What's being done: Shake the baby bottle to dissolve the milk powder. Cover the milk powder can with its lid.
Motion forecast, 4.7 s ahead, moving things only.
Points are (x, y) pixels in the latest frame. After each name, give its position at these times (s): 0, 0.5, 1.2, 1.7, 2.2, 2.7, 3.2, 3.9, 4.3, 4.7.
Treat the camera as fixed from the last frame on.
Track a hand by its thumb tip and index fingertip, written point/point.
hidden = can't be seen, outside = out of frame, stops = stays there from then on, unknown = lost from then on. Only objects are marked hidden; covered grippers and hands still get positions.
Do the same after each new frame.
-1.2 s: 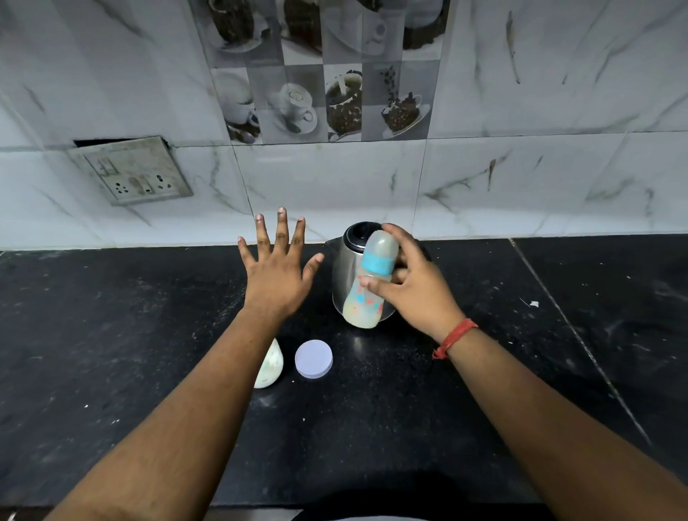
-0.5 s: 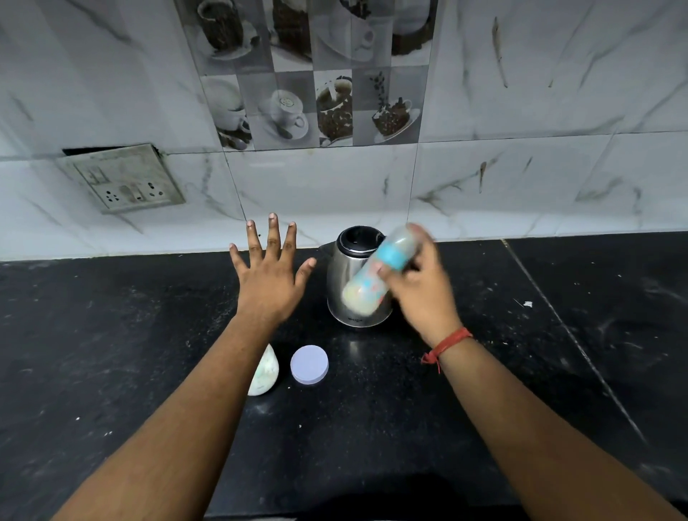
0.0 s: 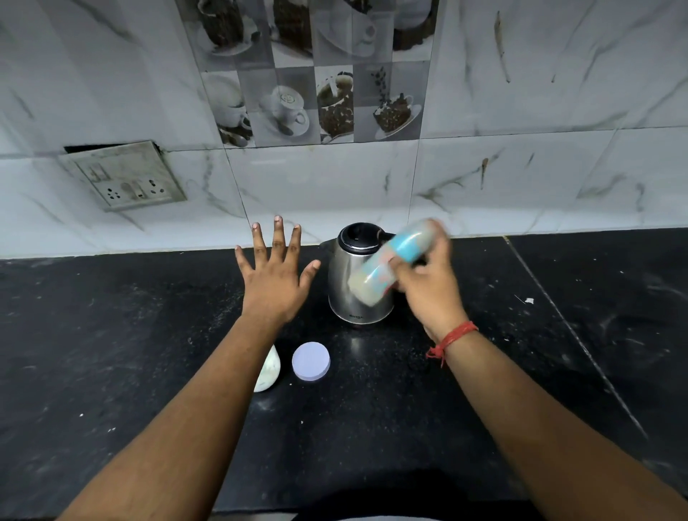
baby bottle with blue collar: (391, 262) (430, 236) (438, 238) (415, 256) (394, 279) (397, 314) (393, 345) (381, 346) stops
clear milk powder jar: (265, 368) (265, 368) (265, 368) (265, 368) (265, 368) (265, 368) (265, 368) (265, 368) (265, 368) (231, 360)
left hand: (314, 260)/(294, 225) (315, 260)/(295, 226) (315, 256)/(295, 223) (318, 253)/(297, 219) (328, 265)/(309, 229) (346, 318)/(329, 284) (357, 345)/(342, 310) (333, 315)/(313, 281) (268, 319)/(239, 285) (263, 382)/(223, 340)
right hand: (387, 256)/(422, 218) (425, 224)/(470, 207) (429, 228)/(474, 210) (416, 246)/(449, 215) (389, 269)/(418, 235) (390, 315)/(412, 272) (384, 355)/(395, 315) (357, 324)/(371, 281) (304, 349)/(309, 309) (295, 380)/(300, 340)

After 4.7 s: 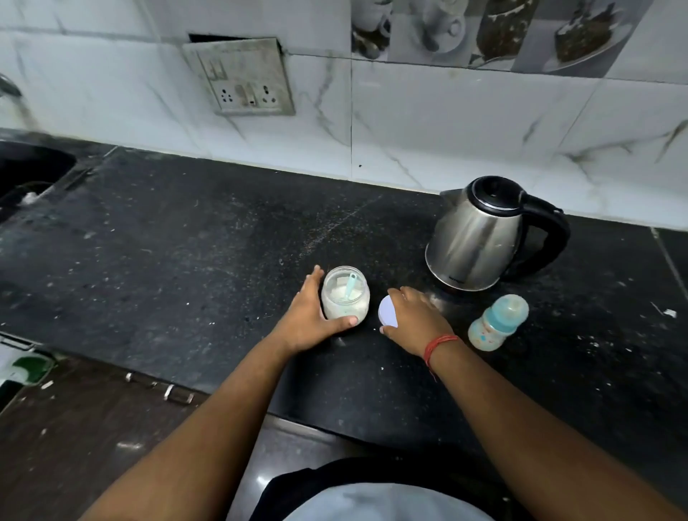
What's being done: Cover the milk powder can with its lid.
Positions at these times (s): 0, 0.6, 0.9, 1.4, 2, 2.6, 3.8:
clear milk powder jar: (345, 298) (354, 289) (386, 288) (421, 298) (413, 286) (420, 282) (430, 311)
round lavender lid: (391, 312) (404, 287) (416, 264) (431, 283) (419, 268) (427, 265) (433, 275)
left hand: (357, 322)/(318, 271) (366, 317)/(351, 267) (396, 314)/(385, 259) (426, 319)/(416, 262) (415, 306)/(398, 251) (421, 306)/(412, 247) (433, 318)/(433, 263)
right hand: (381, 328)/(391, 289) (392, 301)/(408, 266) (403, 280)/(413, 240) (422, 302)/(419, 254) (420, 283)/(439, 261) (432, 261)/(453, 256) (411, 277)/(433, 263)

